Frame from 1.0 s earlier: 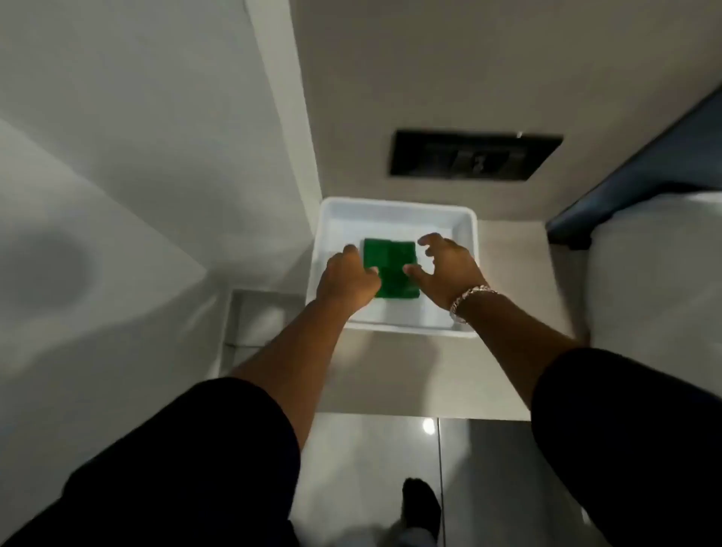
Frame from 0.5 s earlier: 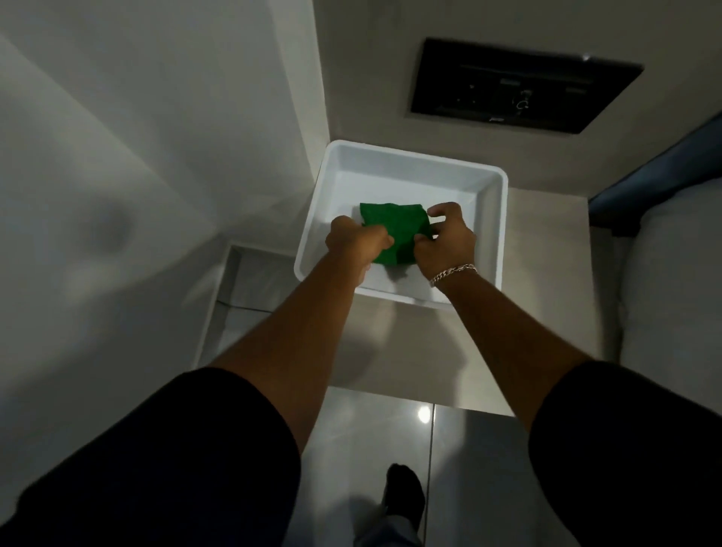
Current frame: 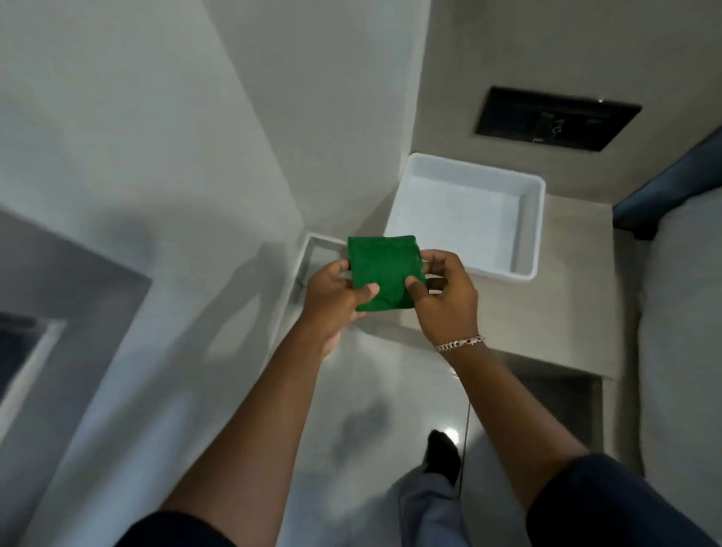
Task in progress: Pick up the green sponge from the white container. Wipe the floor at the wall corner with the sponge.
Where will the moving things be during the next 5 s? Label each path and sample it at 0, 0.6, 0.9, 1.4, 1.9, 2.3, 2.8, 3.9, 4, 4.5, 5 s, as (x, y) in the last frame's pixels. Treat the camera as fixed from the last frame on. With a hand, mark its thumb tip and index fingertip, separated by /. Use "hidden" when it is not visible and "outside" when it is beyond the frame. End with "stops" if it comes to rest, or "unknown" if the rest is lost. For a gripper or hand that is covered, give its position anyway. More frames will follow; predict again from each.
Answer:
green sponge cloth: (385, 272) (285, 473) (271, 483) (272, 478) (269, 447) (264, 452) (253, 483) (247, 497) (245, 506) (245, 516) (263, 450)
left hand: (378, 291)/(370, 268) (278, 496)/(270, 475) (250, 533)/(237, 522) outside stops
right hand: (413, 279)/(421, 257) (298, 476)/(297, 445) (283, 487)/(277, 463) (260, 508)/(255, 478) (246, 464)/(261, 430) (258, 472)/(255, 442) (245, 515)/(243, 477) (220, 520)/(241, 477) (221, 542)/(235, 492) outside/(231, 505) (247, 479)/(254, 436)

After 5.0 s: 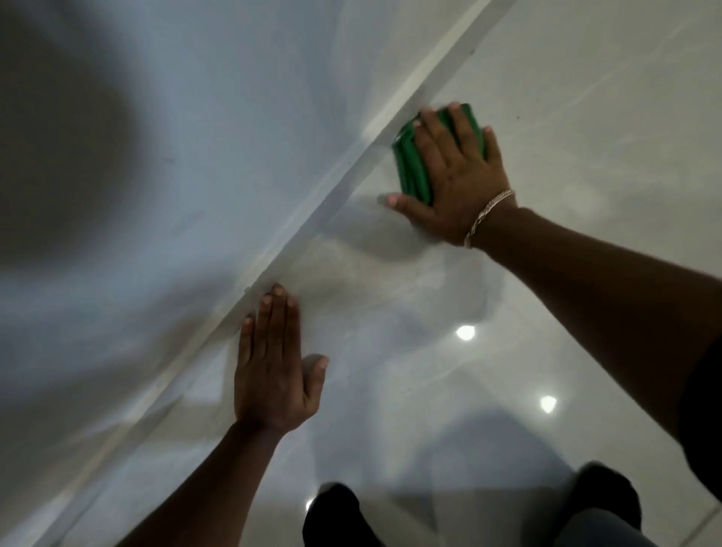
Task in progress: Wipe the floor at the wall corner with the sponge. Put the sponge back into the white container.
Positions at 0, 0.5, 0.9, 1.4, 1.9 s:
green sponge cloth: (440, 153) (369, 240) (337, 281) (481, 277) hidden
left hand: (319, 351)/(286, 300) (321, 350)/(289, 298) (311, 326)/(299, 302) (483, 274)/(478, 241) unknown
right hand: (389, 193)/(420, 123) (306, 255)/(346, 207) (317, 290)/(321, 233) (518, 277)/(500, 242) unknown

